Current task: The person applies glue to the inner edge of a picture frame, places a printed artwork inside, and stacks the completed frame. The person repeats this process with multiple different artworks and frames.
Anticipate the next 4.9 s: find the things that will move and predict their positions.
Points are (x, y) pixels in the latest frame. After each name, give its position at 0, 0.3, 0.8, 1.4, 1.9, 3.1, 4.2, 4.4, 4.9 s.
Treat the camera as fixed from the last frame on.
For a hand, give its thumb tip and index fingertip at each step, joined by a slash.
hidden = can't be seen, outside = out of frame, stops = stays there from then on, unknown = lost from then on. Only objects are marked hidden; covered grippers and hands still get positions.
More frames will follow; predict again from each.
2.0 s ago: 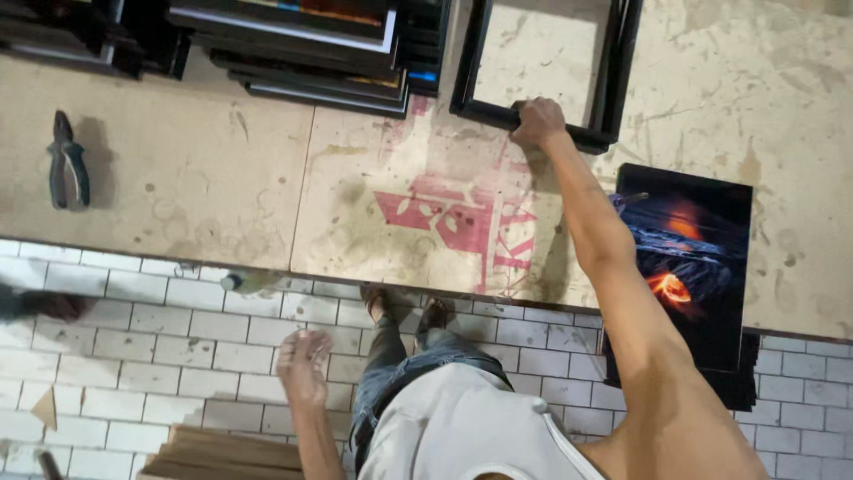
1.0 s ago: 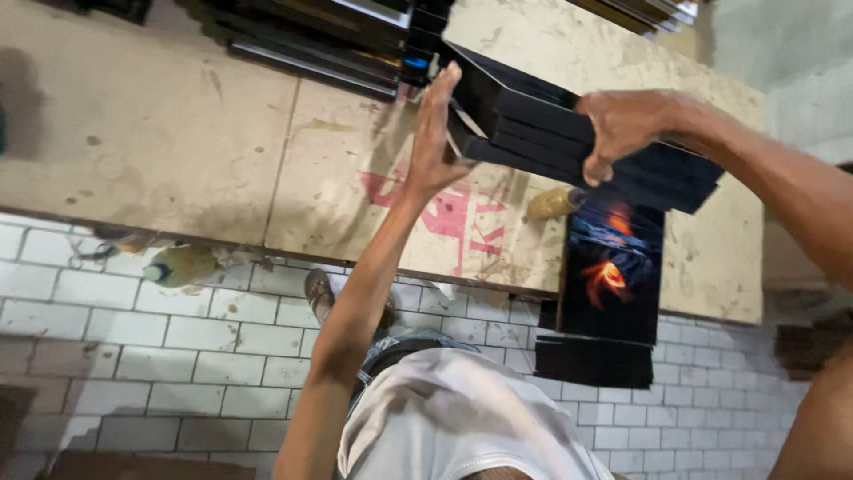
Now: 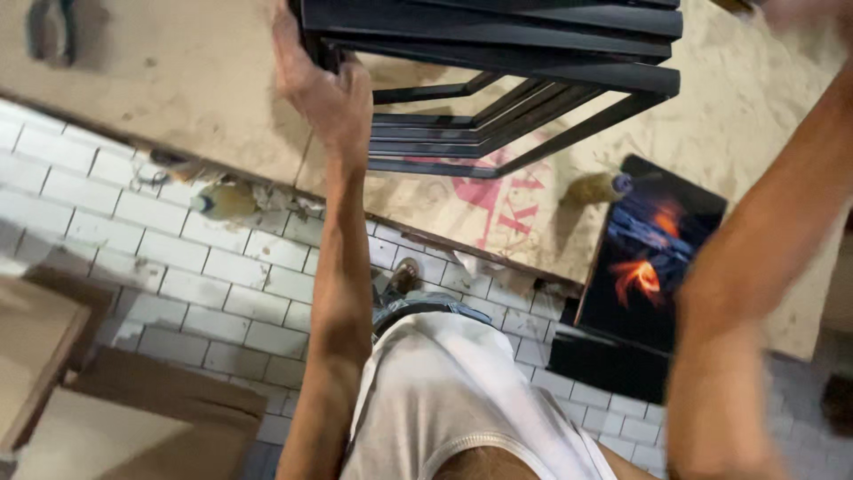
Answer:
stack of black picture frames: (480, 73) (474, 49) (440, 56) (464, 51) (464, 67) (365, 3) (299, 49) stops
left hand: (341, 64)/outside (334, 50)/outside outside outside outside outside outside (255, 84)/(246, 80) (509, 237)/(508, 227)
right hand: (726, 59)/outside (572, 135)/(593, 103) (565, 124)/(576, 103) (577, 100)/(590, 87) (594, 128)/(592, 88) (483, 74)/(478, 55) (477, 110)/(482, 90) (527, 205)/(520, 198) (645, 369)/(637, 364)

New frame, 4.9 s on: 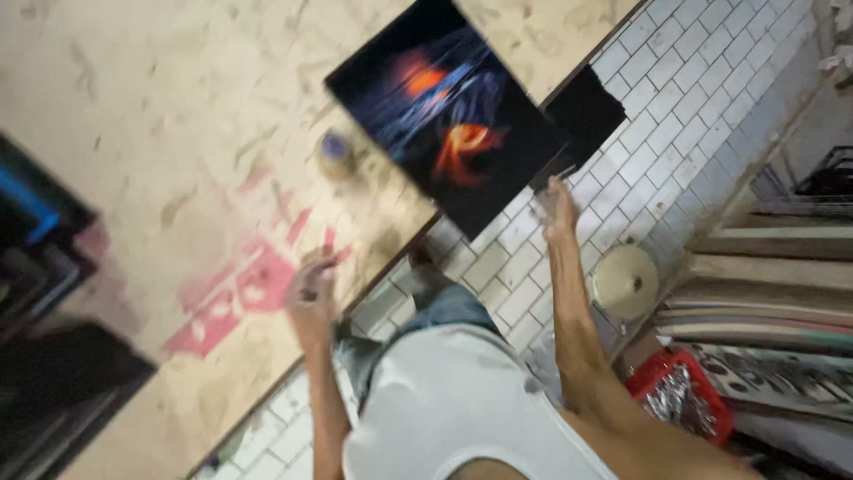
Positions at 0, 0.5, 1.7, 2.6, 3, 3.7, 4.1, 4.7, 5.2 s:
single black picture frame: hidden hidden hidden outside (174, 357) (299, 174) (301, 178) (278, 166) (290, 171)
yellow glue bottle with blue nozzle: (336, 155) (336, 155) (336, 155) (344, 124) outside (467, 5) (312, 182) outside outside
volcano artwork print: (446, 113) (441, 117) (513, 41) stops
left hand: (331, 270)/(324, 259) (399, 176)/(392, 176) (404, 201)/(395, 193) (80, 415)/(46, 433) (351, 342)/(339, 327) (353, 260)/(332, 249) (320, 289)/(286, 287) (159, 179)/(93, 164) (346, 270)/(339, 244)
right hand: (548, 175)/(542, 174) (507, 163)/(500, 155) (579, 93)/(570, 88) (364, 92)/(328, 116) outside (486, 48)/outside (345, 165)/(342, 159) outside outside

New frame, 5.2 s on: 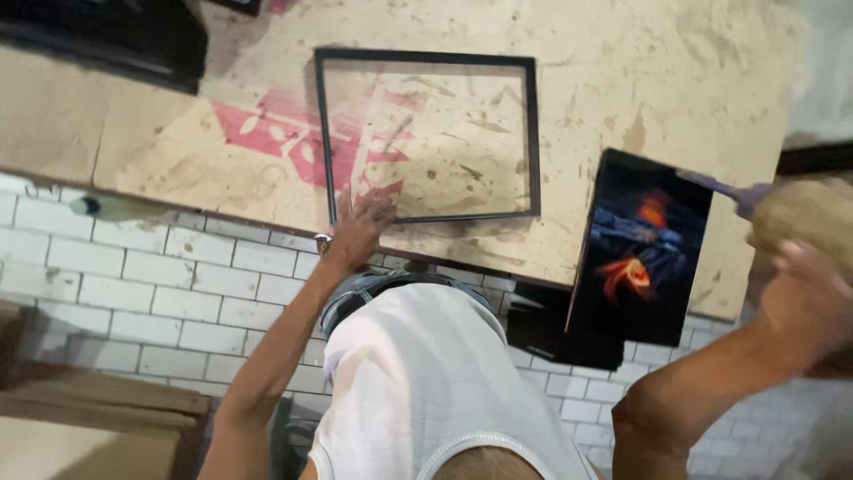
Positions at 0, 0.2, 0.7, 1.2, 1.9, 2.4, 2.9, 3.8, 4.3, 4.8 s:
single black picture frame: (429, 137) (423, 127) (436, 154) stops
yellow glue bottle with blue nozzle: (806, 220) (777, 191) (417, 159) (392, 162) (408, 141) (432, 54) (443, 74) (540, 137) (510, 290) (533, 153)
left hand: (374, 230)/(393, 211) (359, 216)/(377, 199) (354, 218)/(317, 170) (359, 213)/(328, 160) (358, 213)/(327, 163) (361, 219)/(330, 166) (359, 219)/(331, 164) (354, 228)/(324, 172) stops
right hand: (773, 269)/(802, 248) (745, 215)/(794, 192) (416, 176)/(419, 157) (393, 180)/(399, 156) (405, 157)/(410, 140) (429, 60)/(434, 48) (420, 82)/(445, 49) (531, 144)/(550, 117) (499, 296)/(516, 260) (529, 180)/(543, 143)

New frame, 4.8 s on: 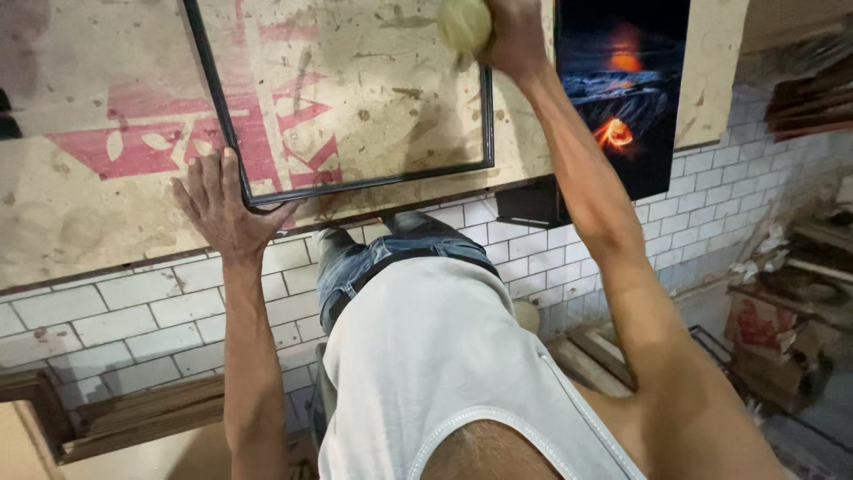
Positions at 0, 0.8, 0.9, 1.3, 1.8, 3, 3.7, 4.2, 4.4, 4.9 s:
yellow glue bottle with blue nozzle: (465, 24) (276, 130) (241, 134) (417, 130) (443, 130) (543, 41) (542, 25) stops
volcano artwork print: (620, 96) (620, 96) (620, 96) (620, 96) (620, 96) (620, 96) (596, 101) (580, 108) (579, 107) (610, 101)
left hand: (301, 200)/(230, 154) (304, 194)/(236, 143) (300, 190)/(237, 150) (306, 191)/(232, 141) (299, 191)/(226, 148) (289, 200)/(225, 157) (528, 203)/(555, 189) (527, 212)/(557, 193) (526, 211)/(556, 194) (532, 209)/(569, 190)
right hand: (470, 62)/(472, 6) (293, 154)/(285, 114) (256, 156)/(248, 118) (414, 146)/(417, 119) (429, 144)/(433, 123) (557, 18)/outside (654, 190)/(667, 177) (636, 191)/(640, 186) (639, 190)/(645, 185) (648, 198)/(652, 187)

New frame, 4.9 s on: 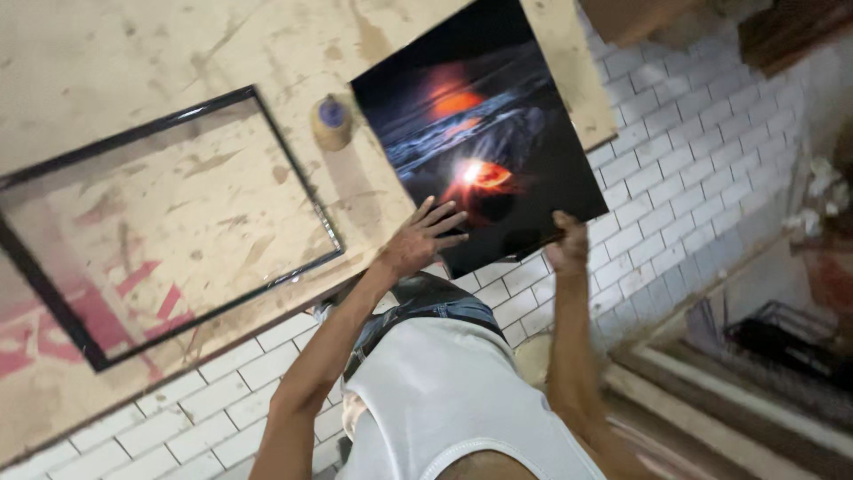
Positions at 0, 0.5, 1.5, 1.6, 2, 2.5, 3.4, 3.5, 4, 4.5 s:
single black picture frame: (167, 224) (167, 224) (167, 224) (167, 224) (167, 224) (172, 225) (183, 207) (178, 208) (175, 212) (127, 251)
volcano artwork print: (477, 137) (518, 143) (186, 217) (189, 216) (190, 219) (194, 217) (202, 195) (196, 196) (188, 201) (148, 232)
left hand: (441, 266)/(467, 236) (350, 238)/(305, 168) (73, 286)/(37, 260) (78, 280)/(45, 255) (69, 282)/(42, 255) (79, 276)/(43, 254) (127, 304)/(126, 287) (119, 305)/(117, 288) (115, 326)/(107, 309) (94, 412)/(67, 392)
right hand: (564, 212)/(566, 198) (634, 223)/(636, 173) (329, 205)/(336, 178) (328, 205)/(337, 178) (328, 204)/(336, 177) (336, 209)/(341, 178) (347, 202)/(345, 198) (345, 205)/(342, 200) (343, 204)/(339, 197) (317, 240)/(306, 221)

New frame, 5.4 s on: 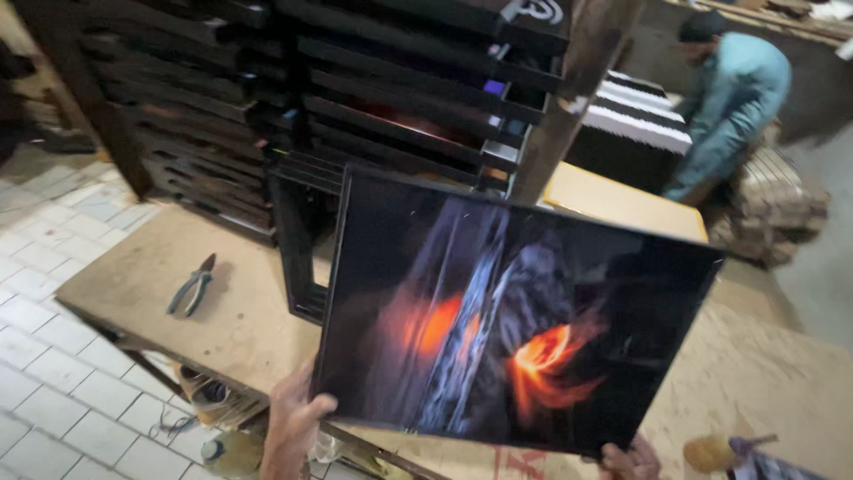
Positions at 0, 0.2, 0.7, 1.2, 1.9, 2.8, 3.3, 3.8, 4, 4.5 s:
single black picture frame: (500, 320) (515, 283) (523, 410) (567, 360) (571, 312) (575, 313) (569, 314) (579, 319) stops
volcano artwork print: (500, 320) (515, 283) (523, 411) (567, 360) (571, 313) (574, 314) (569, 314) (579, 319) stops
left hand: (336, 402)/(329, 353) (349, 386)/(330, 334) (432, 467)/(418, 417) (490, 362)/(479, 343) (508, 348)/(492, 310) (508, 343)/(498, 317) (503, 345)/(495, 322) (504, 348)/(501, 323) stops
right hand: (601, 429)/(601, 404) (615, 404)/(612, 377) outside (656, 476)/(658, 476) (627, 399)/(634, 387) (634, 395)/(647, 374) (634, 390)/(657, 375) (635, 396)/(662, 381) stops

